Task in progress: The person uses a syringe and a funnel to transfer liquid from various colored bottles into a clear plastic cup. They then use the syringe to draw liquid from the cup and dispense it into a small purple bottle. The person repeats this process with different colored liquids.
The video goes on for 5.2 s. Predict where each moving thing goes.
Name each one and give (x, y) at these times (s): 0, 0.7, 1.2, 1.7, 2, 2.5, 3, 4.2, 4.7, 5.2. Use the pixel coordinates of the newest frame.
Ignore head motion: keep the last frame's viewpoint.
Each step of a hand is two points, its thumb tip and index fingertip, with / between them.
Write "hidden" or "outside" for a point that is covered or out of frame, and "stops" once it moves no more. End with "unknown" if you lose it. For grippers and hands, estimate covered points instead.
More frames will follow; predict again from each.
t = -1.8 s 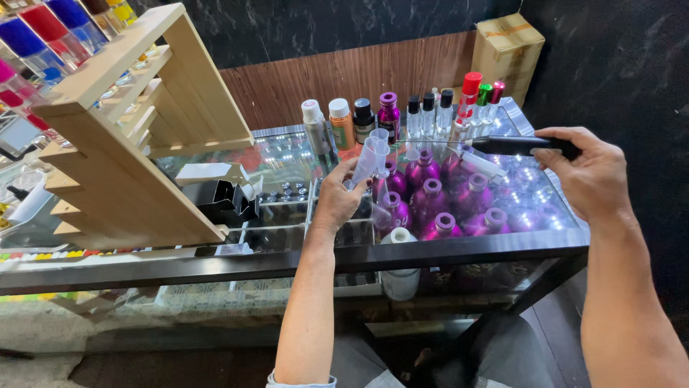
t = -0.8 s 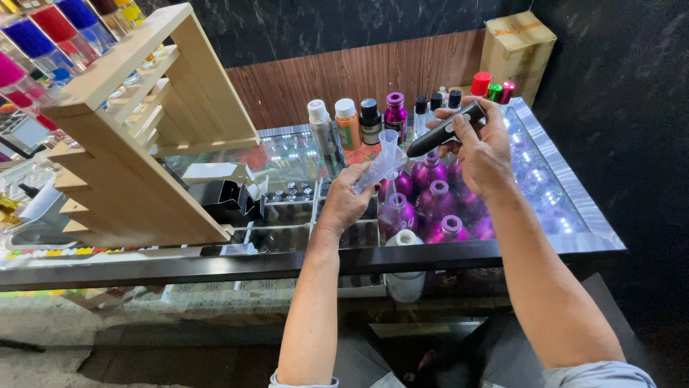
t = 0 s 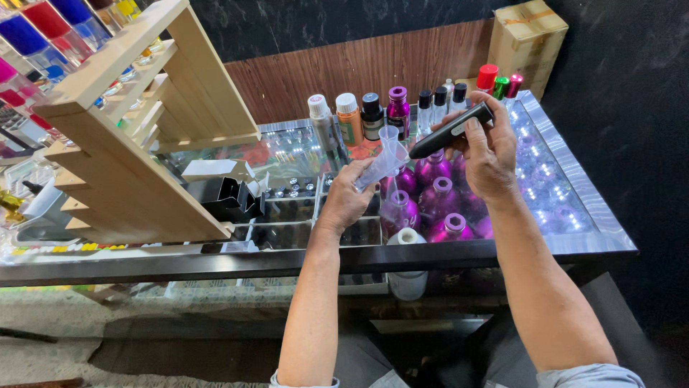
right hand: (473, 119)/(478, 95) (475, 121)/(484, 91) (473, 122)/(485, 91) (472, 122)/(485, 89) (473, 122)/(486, 90) (472, 122)/(485, 92) (473, 122)/(484, 92) (475, 122)/(493, 91) (475, 122)/(487, 93) (473, 122)/(481, 96)

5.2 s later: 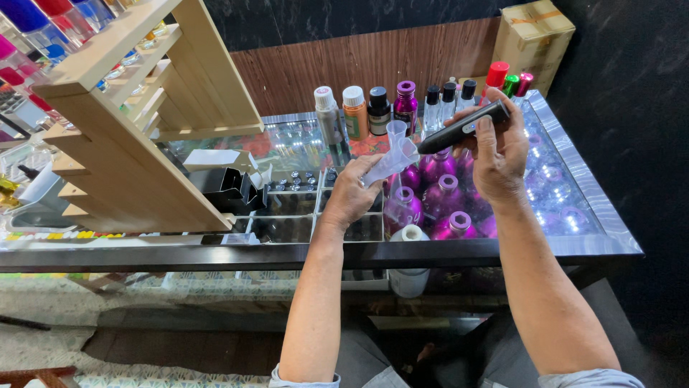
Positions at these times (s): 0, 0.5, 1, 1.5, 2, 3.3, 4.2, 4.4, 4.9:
right hand: (486, 119)/(495, 92) (486, 120)/(493, 94) (487, 119)/(492, 95) (486, 119)/(493, 93) (486, 120)/(491, 94) (486, 119)/(491, 95) (487, 120)/(489, 97) (490, 118)/(490, 100) (500, 116)/(500, 99)

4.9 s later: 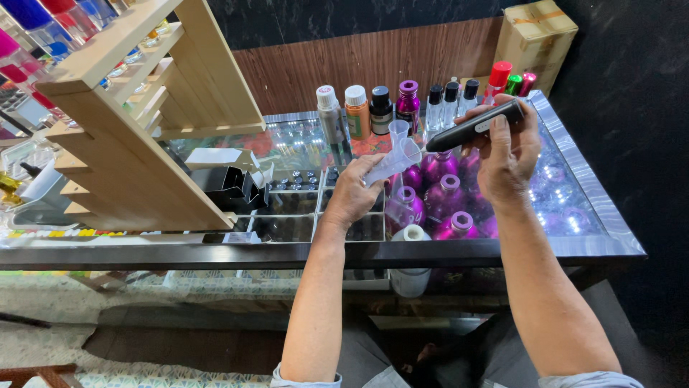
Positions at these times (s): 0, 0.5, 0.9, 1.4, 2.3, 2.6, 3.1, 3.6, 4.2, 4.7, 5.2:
large clear plastic measuring cup: (393, 162) (384, 155) (368, 150) (362, 149) stops
black handheld electric mixer: (474, 126) (508, 120) (532, 125) (495, 162) (465, 174) (461, 176) (457, 176) (454, 176) stops
left hand: (389, 181)/(387, 157) (383, 177)/(381, 151) (376, 171)/(371, 150) (375, 172)/(363, 153) (370, 176)/(354, 148) (368, 179)/(354, 149) (367, 180)/(356, 149) (362, 177)/(354, 146) (368, 177)/(355, 147) (362, 175)/(352, 145) (355, 172)/(352, 144)
right hand: (503, 115)/(504, 98) (540, 113)/(552, 97) (565, 123)/(579, 112) (517, 150)/(528, 140) (478, 186)/(480, 158) (470, 189)/(470, 165) (468, 189)/(469, 168) (464, 190)/(457, 161) (468, 190)/(462, 165) (454, 180)/(450, 155) (417, 110)/(414, 78)

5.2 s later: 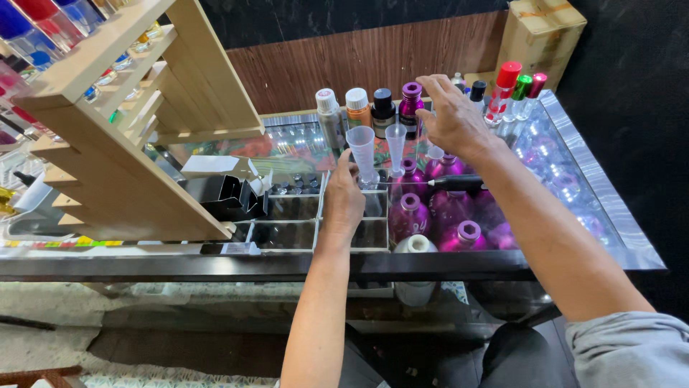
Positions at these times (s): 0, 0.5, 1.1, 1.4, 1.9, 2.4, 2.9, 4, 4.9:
black bottle with label: (383, 116) (383, 116) (383, 116) (383, 116) (383, 116) (383, 116) (383, 116) (383, 109) (403, 203)
black screw cap: (382, 97) (382, 97) (382, 97) (382, 97) (382, 97) (382, 97) (382, 97) (390, 86) (409, 183)
left hand: (355, 179)/(352, 150) (353, 177)/(351, 149) (348, 185)/(347, 149) (347, 188)/(346, 149) (349, 182)/(347, 149) (364, 178)/(348, 147) (349, 180)/(343, 148) (345, 187)/(343, 149) (416, 211)/(401, 176)
right hand: (419, 115)/(416, 80) (408, 112)/(402, 84) (401, 103)/(403, 76) (405, 102)/(403, 89) (418, 106)/(400, 86) (414, 109)/(399, 87) (399, 109)/(390, 82) (389, 101)/(384, 84) (398, 198)/(404, 171)

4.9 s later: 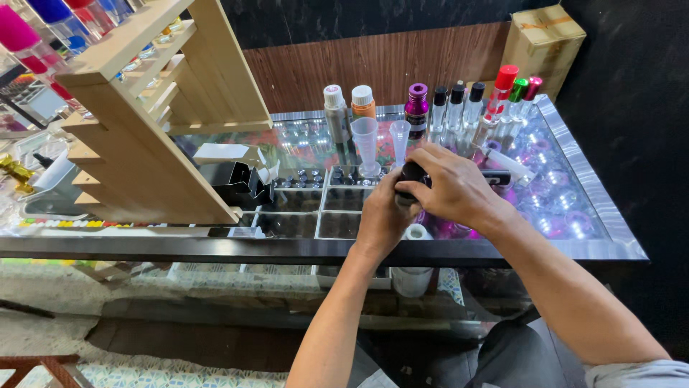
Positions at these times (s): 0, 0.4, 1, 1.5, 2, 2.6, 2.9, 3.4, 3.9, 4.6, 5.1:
black bottle with label: (405, 194) (403, 197) (401, 198) (403, 197) (405, 180) (404, 179) (405, 181) (405, 180) (406, 181) (400, 175) (400, 174)
black screw cap: (411, 174) (408, 181) (406, 183) (410, 182) (413, 160) (431, 192) hidden hidden hidden (431, 193) (431, 193)
small white bottle plug: hidden hidden hidden hidden hidden (411, 161) (416, 160) (414, 160) (416, 159) (456, 201) (457, 202)
left hand: (416, 203)/(403, 168) (426, 204)/(407, 172) (423, 206)/(406, 175) (424, 203)/(406, 175) (429, 193)/(412, 162) (422, 193)/(403, 160) (418, 195)/(407, 159) (418, 196)/(406, 160) (421, 197)/(409, 161) (419, 190)/(401, 157) (419, 190)/(399, 159)
right hand: (400, 187)/(407, 162) (400, 189)/(402, 176) (407, 188)/(378, 169) (412, 186)/(391, 173) (405, 168)/(399, 149) (428, 205)/(430, 186) (417, 169)/(412, 162) (427, 171)/(417, 157) (423, 165)/(416, 158) (461, 209)/(457, 207) (528, 157)/(525, 154)

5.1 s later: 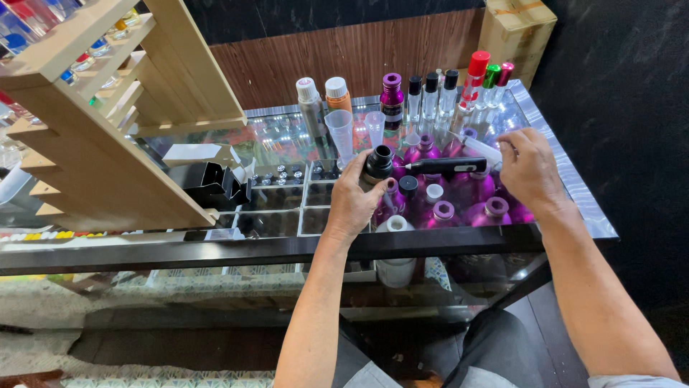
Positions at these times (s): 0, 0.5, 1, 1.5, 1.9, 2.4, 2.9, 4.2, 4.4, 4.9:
clear plastic syringe: (482, 150) (485, 149) (498, 146) (496, 136) (466, 139) (418, 131) (413, 124) (415, 122) stops
right hand: (501, 143)/(498, 140) (497, 162)/(495, 144) (519, 144)/(511, 141) (520, 131)/(508, 127) (492, 132)/(478, 125) (434, 117)/(436, 101) (433, 103)/(417, 96) (443, 88)/(411, 99) (447, 86)/(414, 100) (454, 84)/(416, 102)

